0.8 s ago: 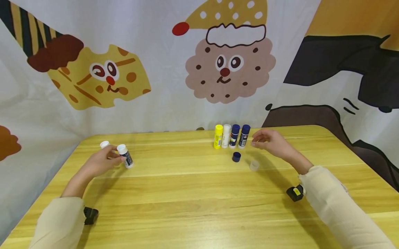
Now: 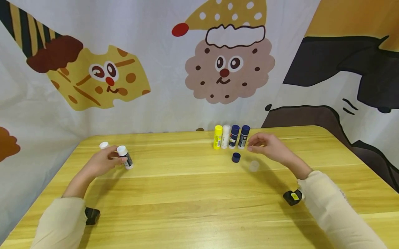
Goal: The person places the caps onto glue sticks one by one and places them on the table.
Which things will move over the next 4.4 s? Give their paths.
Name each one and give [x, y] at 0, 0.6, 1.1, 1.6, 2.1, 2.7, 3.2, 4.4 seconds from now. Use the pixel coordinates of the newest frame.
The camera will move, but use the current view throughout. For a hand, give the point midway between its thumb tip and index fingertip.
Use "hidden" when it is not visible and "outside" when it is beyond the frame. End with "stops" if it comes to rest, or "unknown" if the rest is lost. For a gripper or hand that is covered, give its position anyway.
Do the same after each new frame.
blue-labeled glue stick: [125, 158] [127, 159] [134, 160] [141, 162] [148, 163] [158, 165] [162, 167] [166, 169]
left hand: [127, 155] [129, 157] [136, 159] [143, 160] [150, 161] [161, 164] [166, 166] [171, 167]
right hand: [249, 147] [243, 151] [238, 152] [236, 153] [236, 154] [235, 157] [236, 159] [233, 157]

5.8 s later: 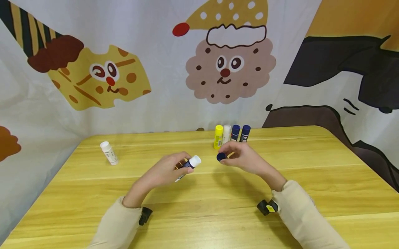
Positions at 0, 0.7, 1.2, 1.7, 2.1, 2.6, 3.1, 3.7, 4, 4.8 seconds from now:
blue-labeled glue stick: [188, 167] [196, 168] [198, 169] stops
dark blue cap: [221, 157] [217, 162] [216, 165] [216, 167] [216, 169] [217, 168] [214, 168] stops
left hand: [194, 168] [202, 169] [204, 171] stops
right hand: [221, 158] [216, 165] [213, 169] stops

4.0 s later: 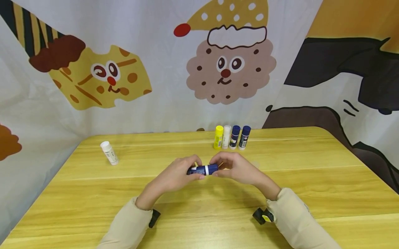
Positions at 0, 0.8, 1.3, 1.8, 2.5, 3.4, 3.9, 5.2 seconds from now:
blue-labeled glue stick: [199, 170] [199, 171] [199, 171] [199, 170] [199, 170] [202, 168] [203, 170] [225, 162]
dark blue cap: [213, 169] [212, 170] [212, 169] [212, 168] [212, 167] [215, 163] [218, 161] [237, 153]
left hand: [204, 174] [205, 174] [205, 174] [205, 172] [205, 172] [201, 171] [193, 167] [167, 165]
right hand: [212, 170] [212, 171] [212, 171] [212, 171] [212, 171] [215, 166] [218, 165] [237, 156]

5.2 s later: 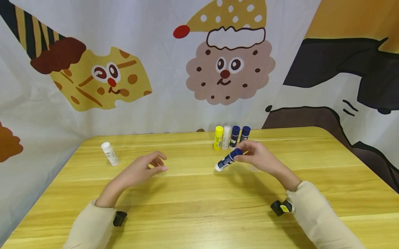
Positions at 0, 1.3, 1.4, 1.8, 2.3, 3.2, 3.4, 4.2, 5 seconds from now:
blue-labeled glue stick: [225, 163] [246, 153] [247, 152] [249, 151] [251, 148] [252, 144] stops
dark blue cap: [236, 154] [252, 142] [253, 142] [254, 140] [255, 137] [256, 134] stops
left hand: [167, 165] [147, 164] [146, 165] [141, 164] [136, 164] [123, 164] [122, 164] [117, 164] [107, 161]
right hand: [236, 156] [252, 143] [252, 143] [254, 141] [255, 138] [256, 134] [255, 134] stops

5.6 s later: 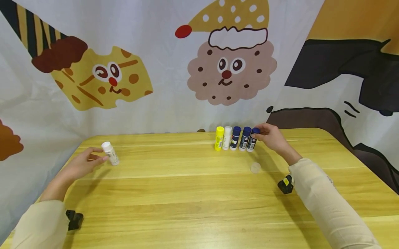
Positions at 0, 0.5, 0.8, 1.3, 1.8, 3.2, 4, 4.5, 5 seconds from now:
white glue stick: [111, 154] [111, 154] [111, 153] [111, 153] [111, 154] [115, 156] [120, 157] [124, 156] [132, 157]
left hand: [105, 154] [108, 152] [109, 152] [110, 151] [111, 151] [116, 152] [123, 154] [129, 153] [138, 153]
right hand: [254, 133] [255, 133] [256, 134] [256, 134] [259, 135] [261, 143] [262, 159] [261, 165] [258, 167]

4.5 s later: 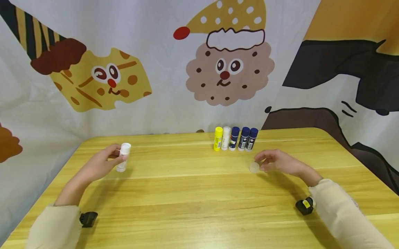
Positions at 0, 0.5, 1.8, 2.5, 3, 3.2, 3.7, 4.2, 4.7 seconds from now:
white glue stick: [123, 157] [131, 158] [148, 161] [154, 163] [160, 164] [164, 164] [173, 164] [184, 169] [192, 172]
translucent cap: [254, 167] [254, 167] [254, 168] [253, 168] [252, 166] [250, 164] [242, 164] [231, 164] [218, 173]
left hand: [128, 154] [137, 154] [154, 159] [159, 162] [166, 163] [170, 164] [179, 166] [189, 170] [198, 174]
right hand: [260, 165] [257, 167] [256, 168] [256, 169] [254, 166] [252, 165] [242, 165] [230, 166] [216, 174]

